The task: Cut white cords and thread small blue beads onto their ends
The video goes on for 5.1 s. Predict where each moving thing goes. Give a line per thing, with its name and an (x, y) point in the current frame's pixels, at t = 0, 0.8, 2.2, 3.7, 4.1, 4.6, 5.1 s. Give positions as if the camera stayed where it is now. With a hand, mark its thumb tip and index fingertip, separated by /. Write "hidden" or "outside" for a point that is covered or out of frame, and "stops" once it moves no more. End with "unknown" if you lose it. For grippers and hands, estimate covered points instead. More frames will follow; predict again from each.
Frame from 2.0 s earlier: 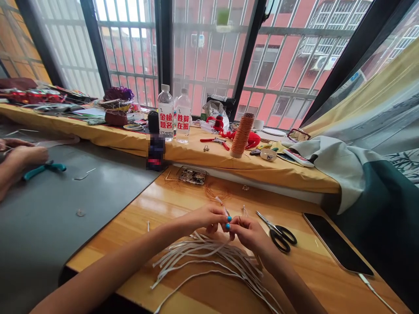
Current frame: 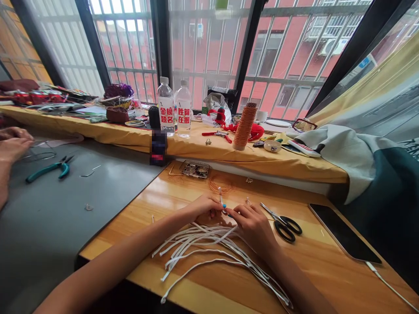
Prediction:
thin yellow-handled tool: (229, 215) (249, 213) hidden hidden (233, 211) hidden hidden
right hand: (233, 218)/(226, 211) (233, 216)/(231, 215) (235, 216)/(231, 224) (236, 213)/(230, 213) (232, 215)/(231, 212) (232, 216)/(231, 210) (232, 213)/(228, 208)

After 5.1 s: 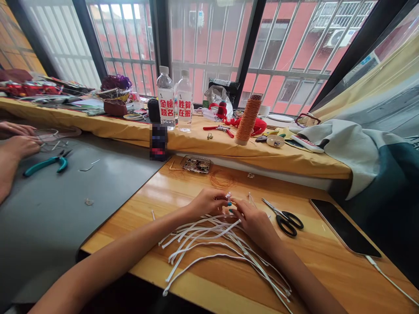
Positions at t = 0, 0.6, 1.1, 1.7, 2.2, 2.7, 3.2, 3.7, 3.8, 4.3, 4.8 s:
thin yellow-handled tool: hidden hidden (255, 213) (244, 207) (235, 202) (232, 206) (232, 208) (232, 206) (233, 206) (250, 210) (234, 203)
left hand: (229, 203)/(229, 206) (230, 204)/(232, 205) (229, 200)/(229, 206) (229, 199)/(228, 205) (228, 191)/(224, 201) (229, 196)/(225, 200) stops

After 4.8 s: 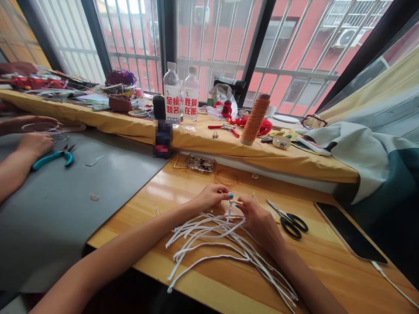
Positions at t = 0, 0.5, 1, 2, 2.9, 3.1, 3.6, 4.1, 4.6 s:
thin yellow-handled tool: (240, 203) (238, 205) (255, 214) hidden hidden hidden hidden hidden hidden
left hand: (233, 196)/(230, 199) (233, 198)/(232, 201) (232, 197)/(231, 199) (232, 201)/(232, 202) (232, 209)/(235, 204) (230, 203)/(237, 203) (231, 203)/(236, 201) (232, 203)/(236, 201) (238, 203)/(236, 202)
right hand: (241, 207)/(236, 203) (240, 214)/(235, 210) (240, 209)/(235, 209) (239, 210)/(237, 215) (238, 207)/(235, 206) (239, 206)/(233, 202) (245, 205)/(238, 203) stops

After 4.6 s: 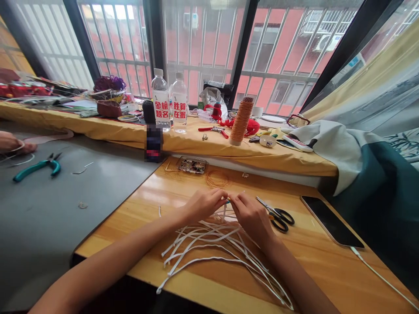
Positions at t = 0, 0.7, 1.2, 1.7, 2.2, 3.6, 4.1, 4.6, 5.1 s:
white knotted cord: (225, 208) (227, 211) (230, 208) (233, 206) (228, 195) (234, 207) (243, 206) hidden hidden
thin yellow-handled tool: hidden hidden hidden (248, 196) (249, 200) (244, 204) (270, 197) hidden hidden
white knotted cord: hidden hidden hidden hidden hidden hidden hidden (250, 214) (254, 191)
left hand: (226, 201)/(225, 200) (215, 191)/(217, 192) (229, 204)/(231, 204) (231, 202)/(232, 201) (228, 198)/(229, 205) (233, 203)/(232, 213) (219, 191)/(221, 198) (222, 205)/(220, 207) (229, 204)/(230, 201)
right hand: (232, 201)/(229, 199) (248, 197)/(243, 194) (238, 199)/(233, 196) (238, 198)/(237, 205) (237, 200)/(232, 204) (229, 206)/(235, 216) (259, 197)/(260, 202) (257, 215)/(258, 219) (255, 193)/(256, 193)

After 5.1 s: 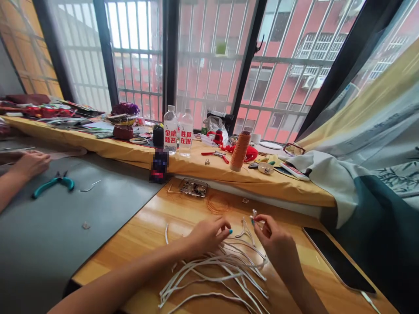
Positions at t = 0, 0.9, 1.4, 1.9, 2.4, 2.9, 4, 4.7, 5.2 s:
thin yellow-handled tool: hidden (241, 245) (239, 241) (239, 233) (234, 228) (245, 234) (248, 240) (247, 240) (229, 237)
white knotted cord: (253, 219) (231, 232) (234, 226) (214, 213) (219, 213) (222, 221) (222, 224) stops
left hand: (228, 232)/(230, 229) (226, 226)/(230, 218) (231, 224)/(239, 232) (217, 207)/(219, 214) (224, 214)/(221, 219) (225, 227)/(227, 227) (221, 228)/(222, 224) (223, 228)/(223, 226) (226, 229)/(222, 227)
right hand: (254, 222)/(255, 221) (237, 239)/(235, 243) (232, 237)/(228, 236) (234, 234)/(231, 223) (236, 233)/(230, 221) (231, 238)/(228, 234) (232, 237)/(230, 235) (232, 237)/(230, 235) (234, 239)/(233, 244)

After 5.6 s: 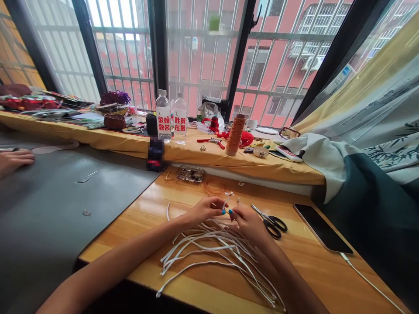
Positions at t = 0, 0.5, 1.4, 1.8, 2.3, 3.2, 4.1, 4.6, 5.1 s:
thin yellow-handled tool: (237, 206) (232, 215) (229, 210) (228, 210) (226, 210) hidden (226, 209) stops
white knotted cord: (226, 207) (228, 212) (223, 203) (223, 205) (222, 205) (217, 205) (220, 206) (222, 205) (218, 209)
left hand: (226, 212)/(228, 208) (225, 214)/(226, 214) (223, 208)/(223, 208) (223, 210)/(224, 207) (224, 207)/(222, 206) (223, 206)/(218, 207) (224, 206)/(220, 208) (225, 205)/(220, 207) (223, 203)/(219, 207)
right hand: (232, 211)/(232, 222) (229, 212)/(233, 226) (226, 218)/(228, 212) (232, 213)/(228, 214) (226, 213)/(226, 214) (225, 215)/(222, 210) (228, 214)/(225, 212) (223, 217)/(225, 211) (230, 212)/(224, 211)

